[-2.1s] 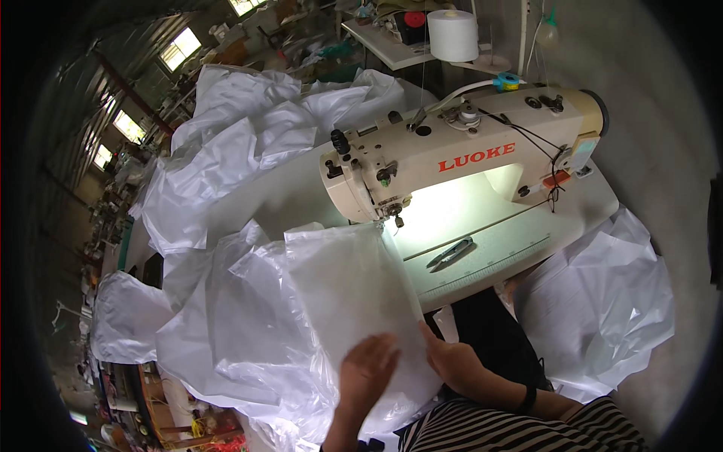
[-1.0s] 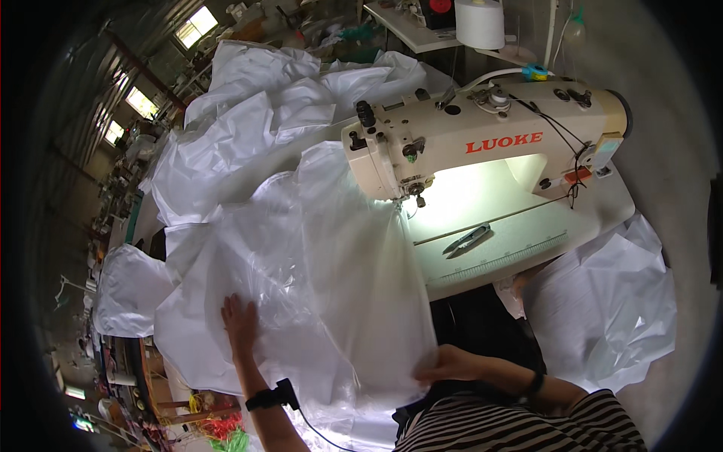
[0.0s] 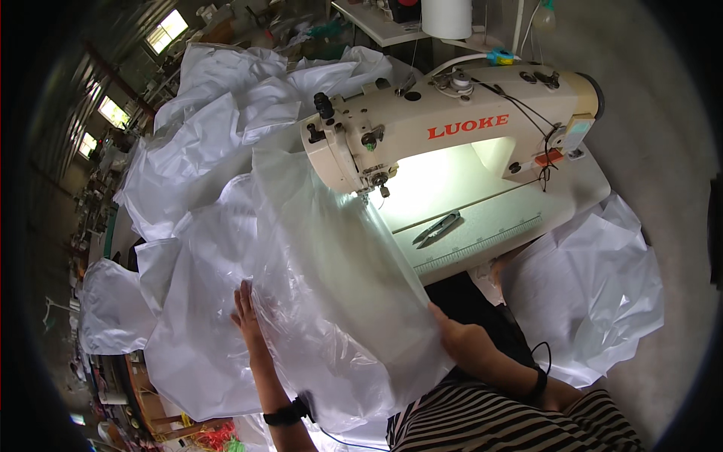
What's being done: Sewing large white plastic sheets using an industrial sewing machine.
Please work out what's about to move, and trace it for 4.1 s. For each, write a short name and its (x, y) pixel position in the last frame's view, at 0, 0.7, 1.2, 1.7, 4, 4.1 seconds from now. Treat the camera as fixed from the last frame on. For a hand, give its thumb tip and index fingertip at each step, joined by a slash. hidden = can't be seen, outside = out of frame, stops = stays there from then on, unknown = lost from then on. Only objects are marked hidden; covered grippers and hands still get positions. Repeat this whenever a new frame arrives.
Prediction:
large white plastic sheet with clear panel: (299, 294) (270, 251) (268, 278) (266, 300) (277, 262) (275, 266)
left hand: (260, 302)/(248, 281) (235, 263)/(222, 245) (200, 344)/(187, 345) (189, 397)/(187, 397) (243, 251)/(230, 231) (254, 267)/(240, 248)
right hand: (445, 337)/(435, 303) (399, 257)/(394, 238) (424, 311)/(413, 302) (421, 359)/(409, 354) (399, 285)/(396, 258) (398, 313)/(395, 290)

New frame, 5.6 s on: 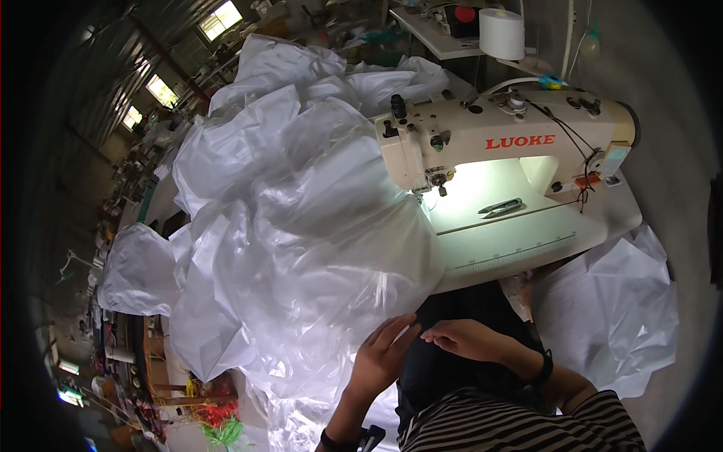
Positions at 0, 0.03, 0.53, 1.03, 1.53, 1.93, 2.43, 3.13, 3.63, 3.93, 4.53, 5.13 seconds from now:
large white plastic sheet with clear panel: (305, 260) (303, 262) (303, 263) (325, 271) (328, 272) (323, 262) (307, 258) (290, 243) (284, 248) (287, 246) (275, 250) (287, 229)
metal thread snips: (502, 208) (502, 208) (502, 208) (502, 208) (502, 208) (502, 208) (502, 208) (502, 208) (495, 209) (477, 224) (417, 225) (471, 222)
left hand: (391, 339)/(398, 320) (397, 335)/(401, 312) (405, 373)/(399, 376) (443, 382)/(443, 378) (436, 347)/(431, 333) (444, 353)/(447, 343) (434, 335)/(438, 332) (405, 262)/(411, 254) (389, 232)/(394, 215) (379, 235)/(387, 215) (342, 280)/(349, 259) (343, 300)/(349, 284)
right hand: (438, 344)/(428, 338) (437, 345)/(427, 339) (401, 339)/(391, 331) (447, 326)/(449, 303) (455, 336)/(455, 330) (461, 338)/(461, 327) (444, 307)/(435, 297) (428, 259)/(415, 243) (508, 215)/(506, 208) (485, 226)/(489, 225) (421, 235)/(428, 228) (414, 267)/(402, 248)

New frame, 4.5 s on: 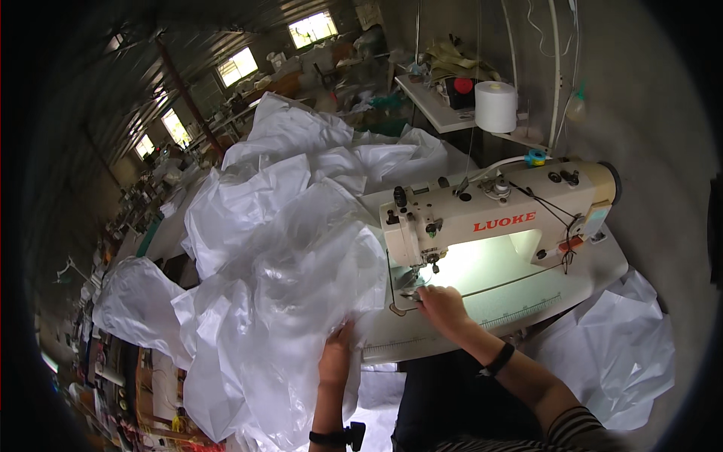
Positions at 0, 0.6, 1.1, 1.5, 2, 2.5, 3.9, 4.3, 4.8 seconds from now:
large white plastic sheet with clear panel: (282, 311) (296, 294) (248, 353) (258, 387) hidden hidden (264, 392) (277, 411) (286, 421)
metal thread snips: (413, 296) (463, 290) stops
left hand: (344, 342)/(351, 324) (344, 360)/(350, 346) unknown
right hand: (417, 304)/(424, 298) (410, 333)/(399, 316) (360, 387)/(342, 375) outside outside/(378, 449) (412, 401)/(399, 391) (396, 383)/(384, 369) (295, 403)/(262, 376) (339, 338)/(332, 322)

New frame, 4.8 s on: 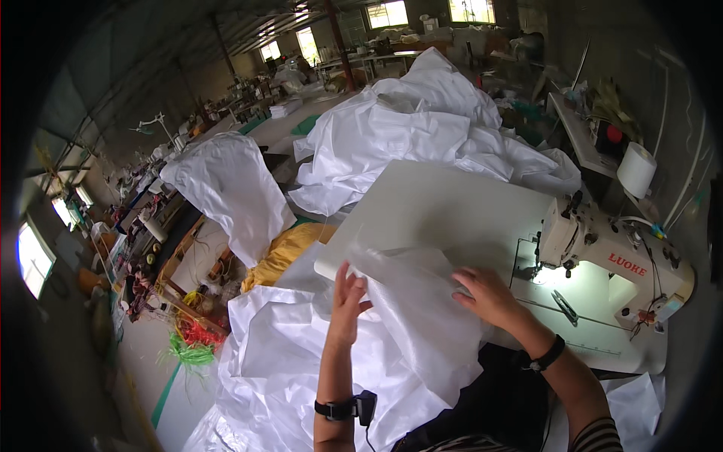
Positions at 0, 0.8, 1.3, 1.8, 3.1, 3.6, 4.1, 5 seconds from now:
large white plastic sheet with clear panel: (356, 350) (336, 356) (344, 359) (366, 343) (384, 253) (332, 256) (274, 294) (354, 234)
left hand: (373, 285)/(358, 261) (458, 320)/(450, 286) (460, 337)/(468, 319) (399, 343)/(394, 327) (352, 247)/(340, 231) (461, 348)/(449, 318) (294, 331)/(255, 325) (370, 376)/(376, 366)
right hand: (457, 294)/(459, 276) (395, 250)/(394, 248) (447, 269)/(442, 259) (471, 263)/(474, 255) (522, 70)/(507, 58) (348, 46)/(323, 12) (321, 30)/(292, 0) (501, 96)/(503, 85)

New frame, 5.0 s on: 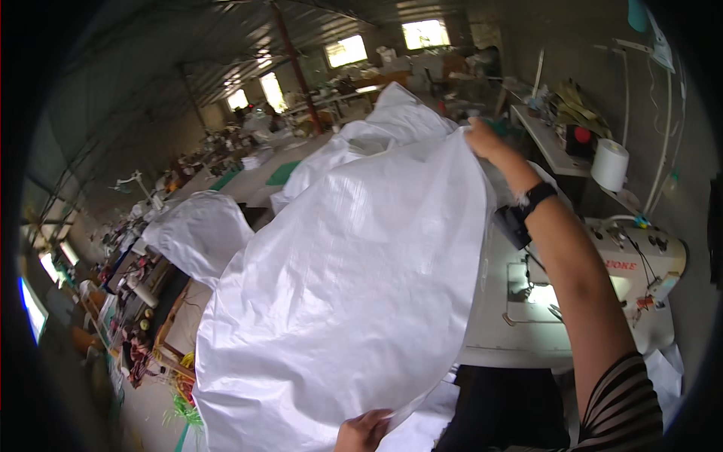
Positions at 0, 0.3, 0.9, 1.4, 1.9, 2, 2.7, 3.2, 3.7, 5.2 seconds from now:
large white plastic sheet with clear panel: (345, 299) (385, 326) (445, 309) (456, 284) (394, 287) (376, 287) (195, 278) (394, 349) (418, 338) (434, 293)
white woven plastic panel: (664, 379) (664, 379) (664, 379) (664, 379) hidden hidden (471, 271) (388, 241) (407, 297) (407, 297)
left hand: (386, 425)/(390, 415) (455, 428)/(461, 419) (461, 286)/(459, 266) (464, 295)/(453, 276) (462, 298)/(459, 288) (457, 300)/(454, 290) (333, 326)/(335, 308) (403, 313)/(403, 309) (452, 305)/(454, 297) (477, 226)/(473, 224)
right hand: (463, 133)/(463, 121) (498, 377)/(508, 376) (496, 421)/(493, 424) (608, 428)/(632, 411) unknown

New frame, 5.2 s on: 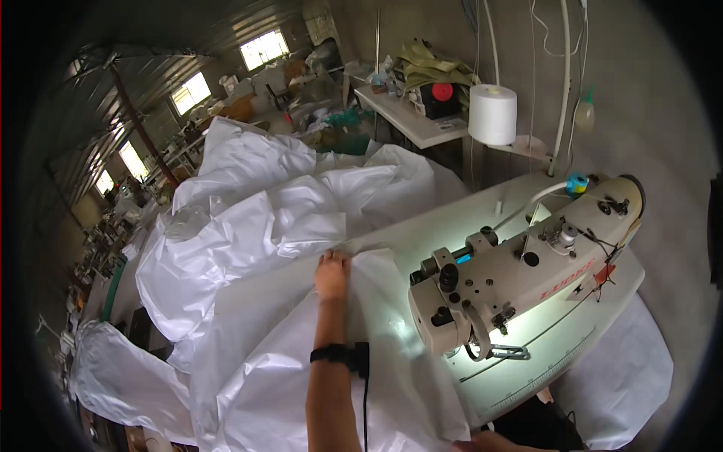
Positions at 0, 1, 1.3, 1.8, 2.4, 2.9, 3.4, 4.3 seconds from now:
large white plastic sheet with clear panel: (328, 373) outside outside outside outside outside outside outside
left hand: (349, 258)/(342, 257) (406, 374)/(402, 375) (431, 379)/(431, 368) (436, 369)/(436, 356) (454, 375)/(463, 365) (439, 367)/(447, 358) (436, 368)/(447, 356) (451, 381)/(443, 351)
right hand: (459, 448)/(459, 443) outside/(488, 450) (479, 444)/(476, 445) (485, 440)/(486, 413) (487, 445)/(485, 414) (479, 444)/(474, 416) (479, 424)/(477, 414) (467, 412)/(465, 392)

